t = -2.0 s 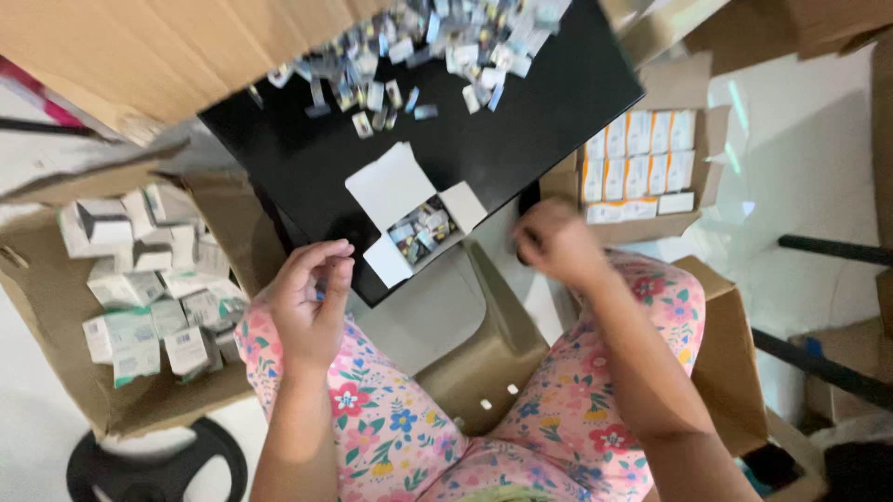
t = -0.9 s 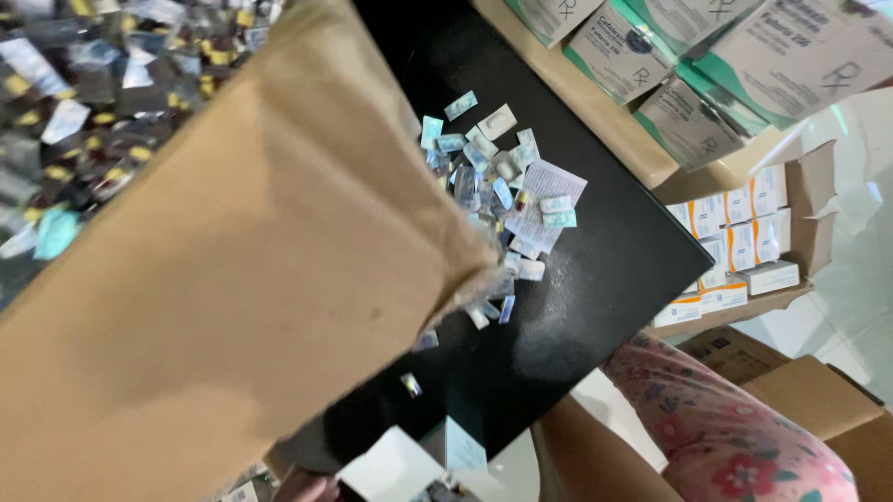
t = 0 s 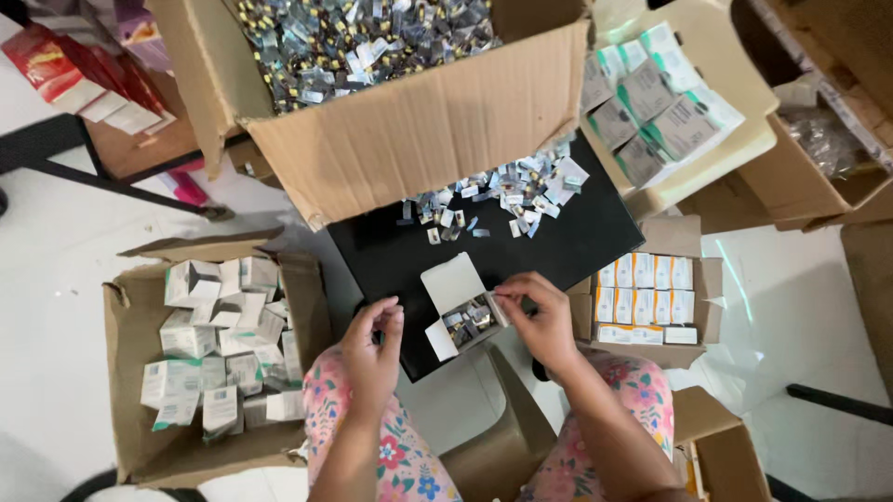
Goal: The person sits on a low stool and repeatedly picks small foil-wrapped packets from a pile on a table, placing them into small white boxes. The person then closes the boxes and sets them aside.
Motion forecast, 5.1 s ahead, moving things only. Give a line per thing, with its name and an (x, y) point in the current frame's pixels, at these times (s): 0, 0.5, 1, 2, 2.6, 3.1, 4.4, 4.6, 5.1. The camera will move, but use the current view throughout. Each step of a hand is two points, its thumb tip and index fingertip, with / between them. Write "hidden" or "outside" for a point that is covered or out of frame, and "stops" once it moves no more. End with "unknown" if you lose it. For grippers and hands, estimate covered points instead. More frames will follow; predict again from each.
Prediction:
small white open box: (469, 321) (464, 416) (464, 416) (465, 425) (451, 400) (459, 405) stops
left hand: (396, 323)/(392, 311) (408, 333)/(404, 323) (430, 319)/(426, 301) (420, 314)/(419, 304) (421, 315)/(417, 305) (431, 302)/(433, 292) (438, 297)/(435, 293) (436, 297)/(433, 289) (429, 297)/(431, 287)
right hand: (500, 304)/(501, 297) (470, 353)/(472, 346) (484, 316)/(483, 301) (489, 387)/(490, 370) (474, 378)/(487, 372) (464, 299)/(449, 282) (470, 301)/(468, 291) (485, 285)/(488, 280) (532, 254)/(534, 244)

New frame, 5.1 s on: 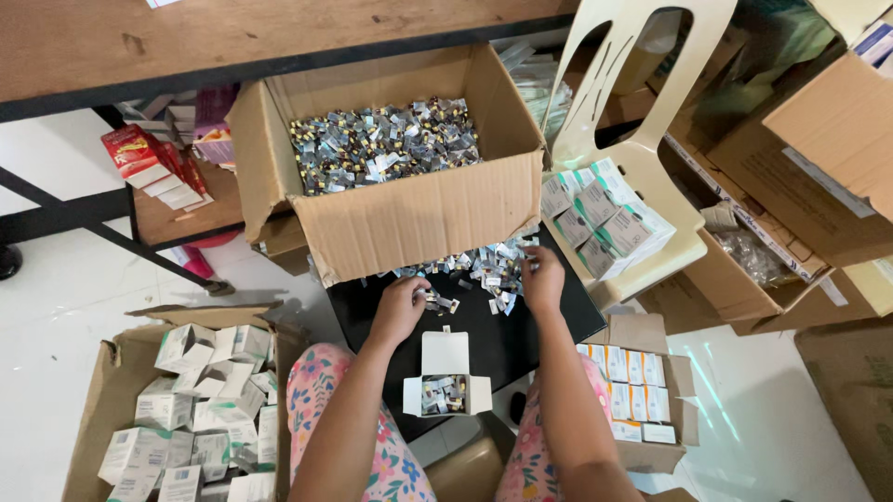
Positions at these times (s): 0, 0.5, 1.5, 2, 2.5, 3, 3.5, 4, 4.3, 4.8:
small foil capsule packet: hidden hidden hidden hidden hidden (412, 307) (424, 355) (424, 349) (439, 370) (442, 372)
left hand: (423, 294)/(426, 285) (423, 298)/(429, 291) (434, 297)/(437, 288) (429, 313)/(433, 280) (423, 288)/(424, 284) (410, 305)/(409, 297) (422, 356)/(423, 346) (424, 353)/(425, 344) (437, 373)/(438, 363) (438, 380)/(440, 371)
right hand: (520, 263)/(522, 255) (491, 305)/(490, 300) (497, 281)/(496, 277) (458, 296)/(460, 271) (467, 287)/(466, 276) (491, 290)/(489, 281) (457, 396)/(451, 381) (467, 384)/(466, 372) (467, 378)/(464, 368) (466, 381)/(460, 369)

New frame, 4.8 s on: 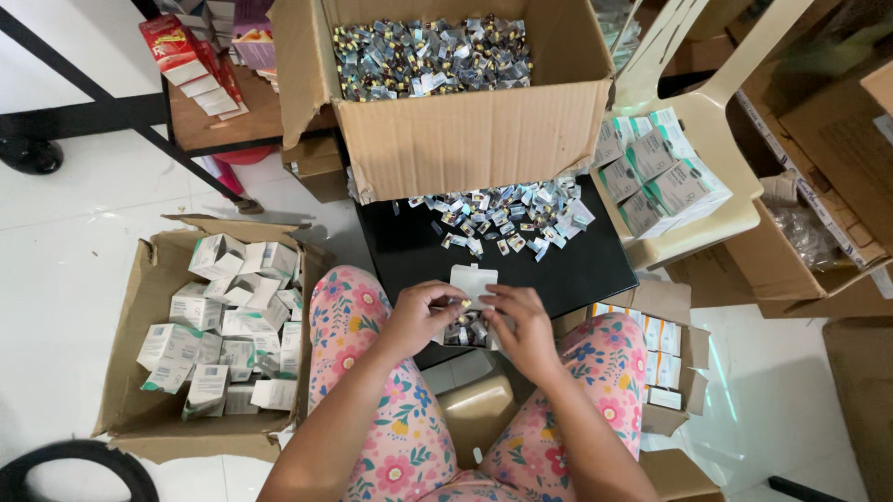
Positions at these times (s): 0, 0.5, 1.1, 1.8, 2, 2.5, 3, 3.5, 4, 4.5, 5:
small white open box: (467, 325) (478, 312) (474, 314) (470, 313) (476, 308) (474, 311) (466, 312) stops
left hand: (462, 309)/(464, 301) (464, 320)/(469, 317) (467, 319)/(471, 315) (468, 314)/(467, 312) (468, 311)/(471, 303) (462, 320)/(473, 302) (459, 264)/(459, 247) (456, 236)/(457, 219) (451, 237)/(450, 223) (429, 281)/(426, 268) (440, 256)/(440, 238)
right hand: (490, 312)/(486, 300) (504, 288)/(510, 277) (518, 223)/(519, 222) (578, 213)/(579, 207) (512, 278)/(509, 270) (493, 299)/(491, 290) (505, 256)/(502, 248) (500, 227)/(496, 218) (514, 378)/(504, 376) (496, 307)/(495, 306) (493, 282)/(492, 281)

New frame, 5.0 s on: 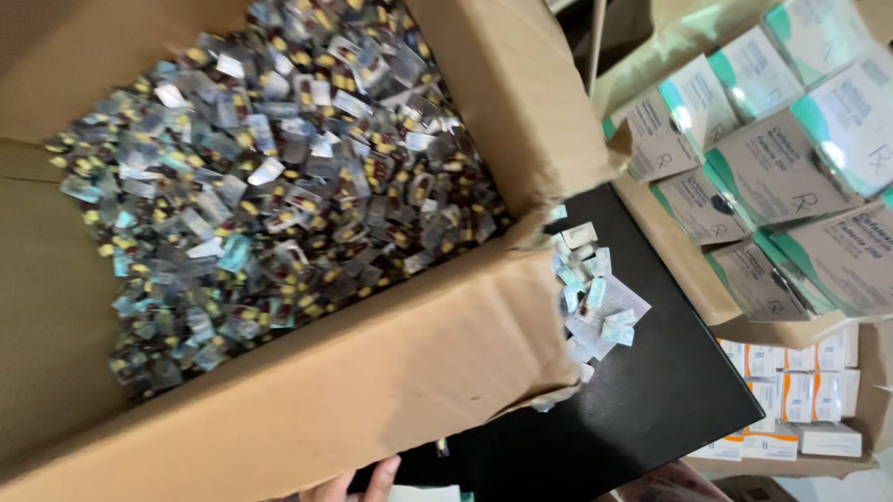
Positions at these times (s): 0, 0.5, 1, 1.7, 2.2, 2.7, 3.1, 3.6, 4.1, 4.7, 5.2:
small foil capsule packet: hidden hidden hidden hidden hidden (471, 363) outside outside outside outside outside
left hand: (386, 453)/(377, 433) (370, 459)/(360, 445) outside (360, 432)/(355, 417) (394, 398)/(398, 374) (386, 388)/(381, 377) outside outside outside outside outside
right hand: (515, 318)/(514, 313) (533, 428)/(529, 423) outside outside (433, 376)/(431, 366) (469, 378)/(462, 355) outside outside outside outside outside

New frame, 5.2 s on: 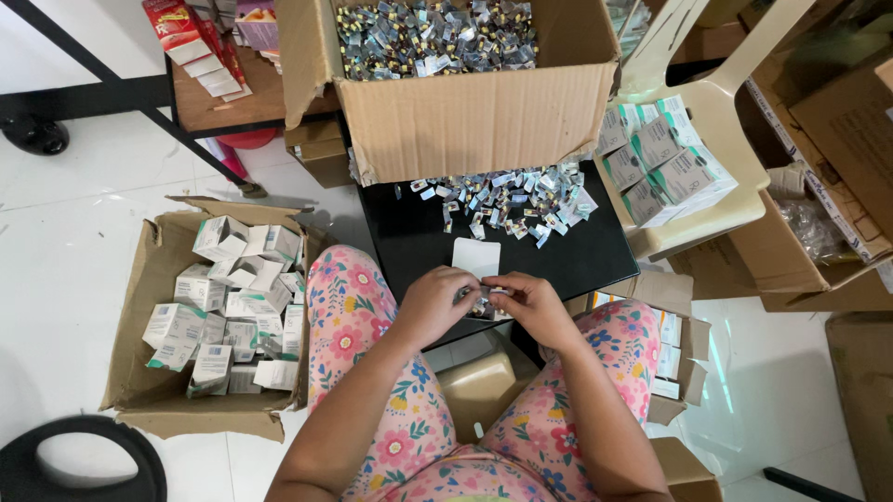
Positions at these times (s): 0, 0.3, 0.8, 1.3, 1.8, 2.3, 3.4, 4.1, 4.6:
left hand: (476, 294)/(473, 289) (466, 296)/(451, 295) (468, 296)/(465, 293) (454, 276)/(455, 269) (455, 269)/(455, 262) (454, 261)/(455, 253) (456, 218)/(457, 210) (463, 271)/(461, 262) (465, 277)/(466, 269)
right hand: (492, 298)/(485, 283) (494, 291)/(487, 277) (494, 290)/(488, 274) (486, 294)/(483, 280) (464, 313)/(460, 300) (492, 288)/(488, 274) (509, 231)/(506, 223) (497, 286)/(494, 275) (506, 261)/(507, 246)

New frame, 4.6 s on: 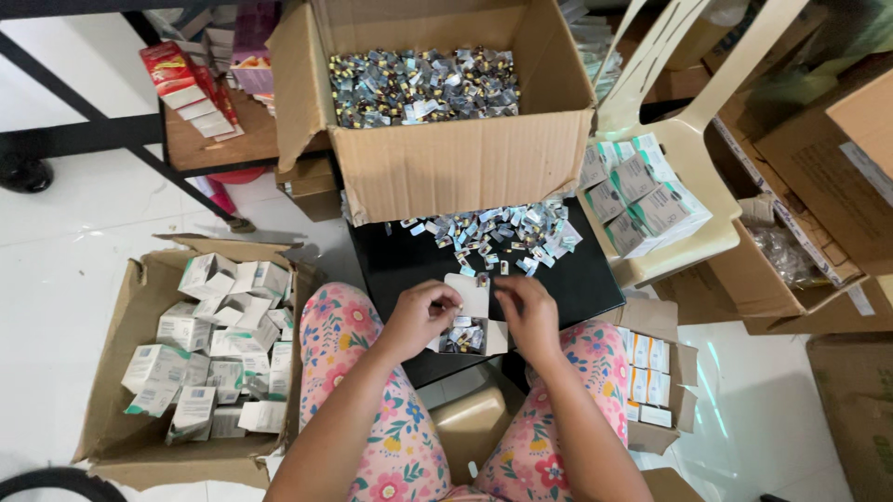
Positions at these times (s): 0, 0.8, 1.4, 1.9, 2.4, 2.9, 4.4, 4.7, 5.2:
left hand: (457, 310)/(457, 302) (464, 334)/(478, 311) (446, 242)/(450, 228) (445, 244)/(449, 233) (444, 247)/(444, 246) (452, 305)/(453, 296) (451, 270)/(453, 259) (457, 273)/(461, 262) (448, 257)/(443, 252)
right hand: (496, 294)/(497, 280) (506, 304)/(505, 285) (488, 254)/(483, 239) (479, 290)/(487, 281) (484, 256)/(481, 247) (488, 265)/(480, 247) (520, 281)/(527, 265) (505, 273)/(504, 264) (497, 289)/(500, 276)

